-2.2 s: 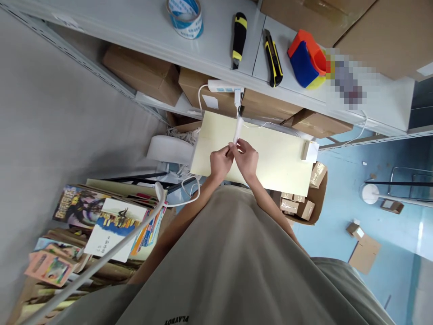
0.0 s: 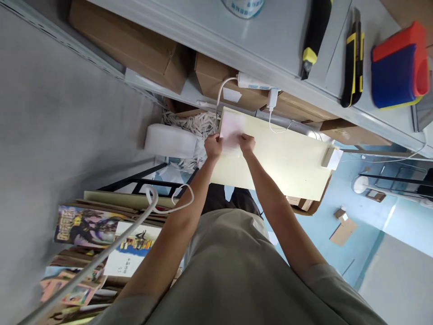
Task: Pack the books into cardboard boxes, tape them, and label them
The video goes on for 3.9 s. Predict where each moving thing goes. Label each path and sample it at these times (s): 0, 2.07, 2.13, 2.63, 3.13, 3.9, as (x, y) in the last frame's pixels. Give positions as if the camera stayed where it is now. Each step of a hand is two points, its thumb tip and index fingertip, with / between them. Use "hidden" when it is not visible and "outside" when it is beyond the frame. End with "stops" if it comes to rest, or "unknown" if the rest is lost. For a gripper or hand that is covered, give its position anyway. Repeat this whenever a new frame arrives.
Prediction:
small cardboard box with white label: hidden outside outside outside (238, 208) (281, 164)
left hand: (222, 138)/(223, 138) outside/(136, 322) outside outside unknown
right hand: (236, 134)/(239, 140) (150, 308)/(152, 295) (151, 307)/(152, 296) outside (275, 213)/(274, 199) (294, 174)/(293, 168)

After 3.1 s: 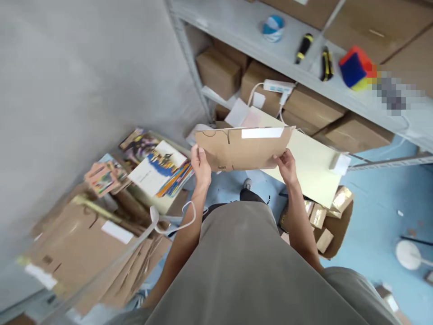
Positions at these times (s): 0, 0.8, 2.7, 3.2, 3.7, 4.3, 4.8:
small cardboard box with white label: (244, 149) (286, 144) (293, 141) (312, 149) (295, 144) stops
right hand: (272, 155)/(274, 152) (298, 157)/(299, 157) (314, 150)/(310, 153) (333, 147)/(330, 148) (318, 147)/(316, 146) (300, 148)/(303, 148) (309, 153)/(317, 143)

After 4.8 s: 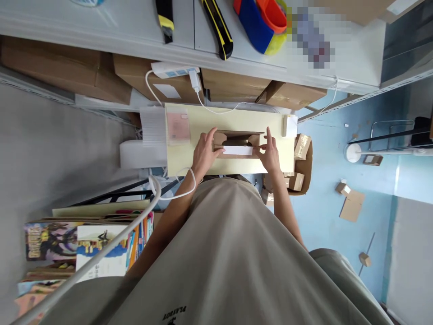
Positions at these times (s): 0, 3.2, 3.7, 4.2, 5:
small cardboard box with white label: (237, 144) (235, 146) (236, 146) (245, 158) (245, 158)
blue and orange tape dispenser: (261, 23) (261, 23) (261, 23) (261, 23) (261, 93)
left hand: (224, 148)/(216, 129) (219, 149)/(217, 144) (223, 146)/(216, 140) (242, 110)/(247, 105) (252, 120)/(245, 117)
right hand: (256, 148)/(260, 131) (252, 146)/(247, 144) (251, 145)/(249, 142) (266, 86)/(264, 70) (255, 115)/(250, 107)

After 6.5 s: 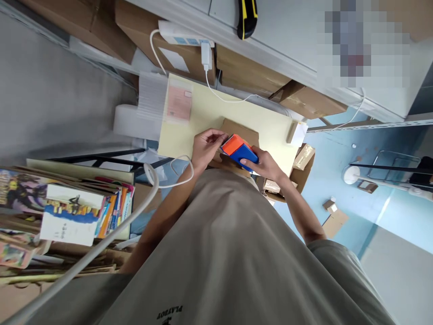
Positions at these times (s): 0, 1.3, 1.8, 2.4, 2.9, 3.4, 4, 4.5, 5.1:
small cardboard box with white label: (240, 137) (240, 137) (236, 147) (240, 140) (227, 142) (227, 142) (227, 142) (220, 139) (223, 140)
blue and orange tape dispenser: (241, 152) (228, 172) (250, 175) (299, 158) (268, 145) (255, 155) (244, 158) (230, 150) (228, 148)
left hand: (231, 135)/(225, 137) (202, 141)/(203, 144) (223, 159)/(223, 142) (233, 126)/(230, 123) (209, 110)/(218, 117) (199, 119)/(210, 123) (199, 126)/(202, 117) (206, 132)/(207, 128) (211, 133)/(211, 130)
right hand: (239, 160)/(249, 160) (218, 181)/(234, 178) (234, 184)/(255, 180) (286, 183)/(312, 184) (258, 161)/(291, 159) (228, 164)/(266, 165) (223, 161)/(253, 167) (215, 150)/(237, 157) (211, 147)/(232, 156)

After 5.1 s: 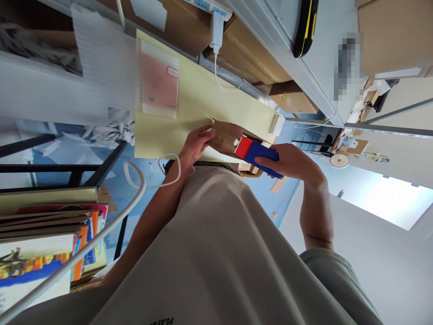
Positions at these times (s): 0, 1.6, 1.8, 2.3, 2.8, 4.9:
small cardboard box with white label: (228, 138) (235, 151) (234, 151) (236, 148) (235, 151) (243, 151)
blue and orange tape dispenser: (257, 155) (257, 161) (253, 162) (257, 159) hidden (284, 154)
left hand: (217, 132)/(212, 126) (247, 168)/(249, 137) (244, 168)/(249, 141) (238, 155)/(242, 144) (231, 156)/(234, 150) (224, 165)/(222, 131)
right hand: (252, 159)/(269, 165) (245, 168)/(264, 170) (245, 168)/(262, 168) (248, 165)/(265, 166) unknown

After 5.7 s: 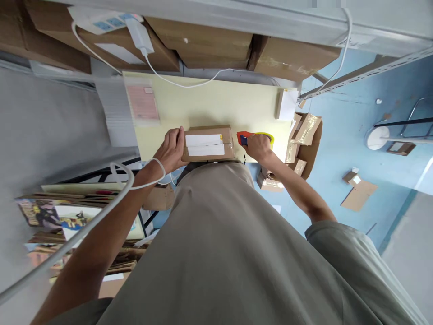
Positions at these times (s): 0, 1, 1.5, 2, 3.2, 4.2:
small cardboard box with white label: (207, 144) (200, 152) (201, 144) (202, 144) (207, 128) (189, 113)
blue and orange tape dispenser: (253, 140) outside outside stops
left hand: (197, 160)/(184, 127) (196, 88)/(175, 37) (193, 145)/(186, 145) (183, 141)/(187, 144) (188, 125)/(187, 126) unknown
right hand: (240, 146)/(246, 145) outside (212, 147)/(229, 133) (227, 143)/(230, 131) (240, 128)/(238, 128) (213, 111)/(221, 110)

